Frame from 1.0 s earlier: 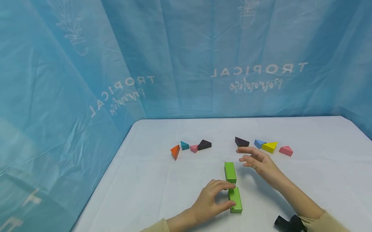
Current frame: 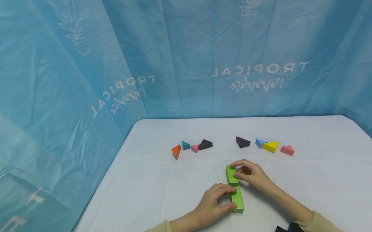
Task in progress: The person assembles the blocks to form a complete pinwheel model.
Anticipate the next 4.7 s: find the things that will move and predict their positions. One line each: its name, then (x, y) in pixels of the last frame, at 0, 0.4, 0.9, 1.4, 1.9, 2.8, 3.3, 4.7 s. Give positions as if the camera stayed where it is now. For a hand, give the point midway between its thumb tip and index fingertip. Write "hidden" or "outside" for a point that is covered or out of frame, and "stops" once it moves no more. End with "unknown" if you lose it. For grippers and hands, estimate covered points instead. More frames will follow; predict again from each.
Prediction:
right hand: (228, 169) (229, 172) (229, 173) (228, 173) (248, 155) (283, 144) (279, 144) (281, 146)

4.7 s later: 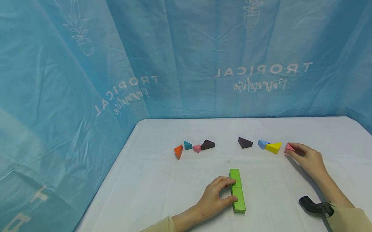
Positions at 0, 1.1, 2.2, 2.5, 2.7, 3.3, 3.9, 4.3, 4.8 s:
pink triangular block: (289, 148) (276, 140) (234, 164) (234, 164) (235, 164) (232, 163) (235, 159) (236, 155) (239, 153)
right hand: (283, 147) (271, 140) (230, 155) (229, 160) (226, 161) (224, 162) (228, 155) (230, 149) (233, 152)

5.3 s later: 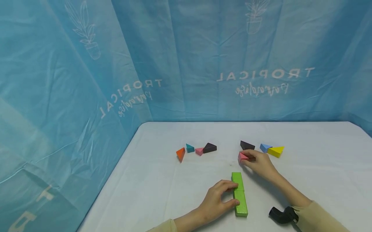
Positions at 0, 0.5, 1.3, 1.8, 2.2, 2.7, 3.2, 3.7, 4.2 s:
pink triangular block: (242, 158) (234, 161) (235, 165) (234, 168) stops
yellow triangular block: (276, 152) (276, 152) (276, 152) (276, 152) (276, 152) (276, 152) (276, 152) (276, 151) (270, 146)
right hand: (237, 157) (231, 157) (229, 160) (229, 166) (229, 166) (262, 140) (274, 146) (273, 148) (266, 146)

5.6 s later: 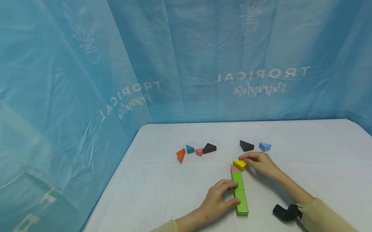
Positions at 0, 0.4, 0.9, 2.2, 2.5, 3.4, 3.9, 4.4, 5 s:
light blue triangular block: (264, 147) (264, 147) (264, 147) (263, 148) (264, 148) (261, 148) (262, 149) (238, 154) (237, 158)
right hand: (237, 158) (235, 162) (241, 154) (259, 146) (259, 147) (257, 147) (257, 146) (235, 152) (233, 153)

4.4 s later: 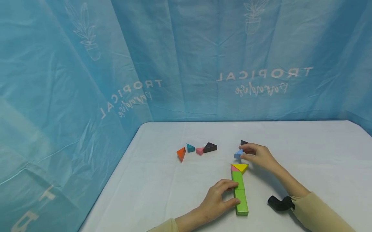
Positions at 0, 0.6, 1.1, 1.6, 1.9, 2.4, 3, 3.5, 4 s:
light blue triangular block: (239, 154) (237, 158) (236, 161) stops
dark brown triangular block: (244, 142) (244, 142) (244, 142) (244, 142) (244, 142) (244, 146) (244, 147) (236, 151) (234, 154)
right hand: (236, 152) (234, 153) (232, 158) (236, 150) (244, 142) (239, 144) (243, 144) (234, 146) (231, 147)

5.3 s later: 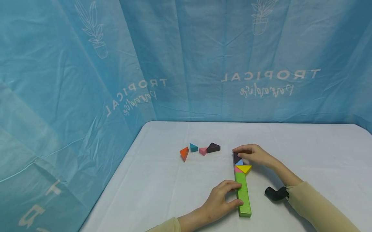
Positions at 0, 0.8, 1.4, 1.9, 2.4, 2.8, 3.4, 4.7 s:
pink triangular block: (203, 151) (203, 151) (203, 151) (203, 151) (204, 151) (205, 155) (206, 156) (228, 160)
left hand: (238, 192) (238, 191) (236, 185) (203, 147) (204, 149) (202, 150) (202, 151) (224, 157)
right hand: (231, 152) (242, 174) (239, 189) stops

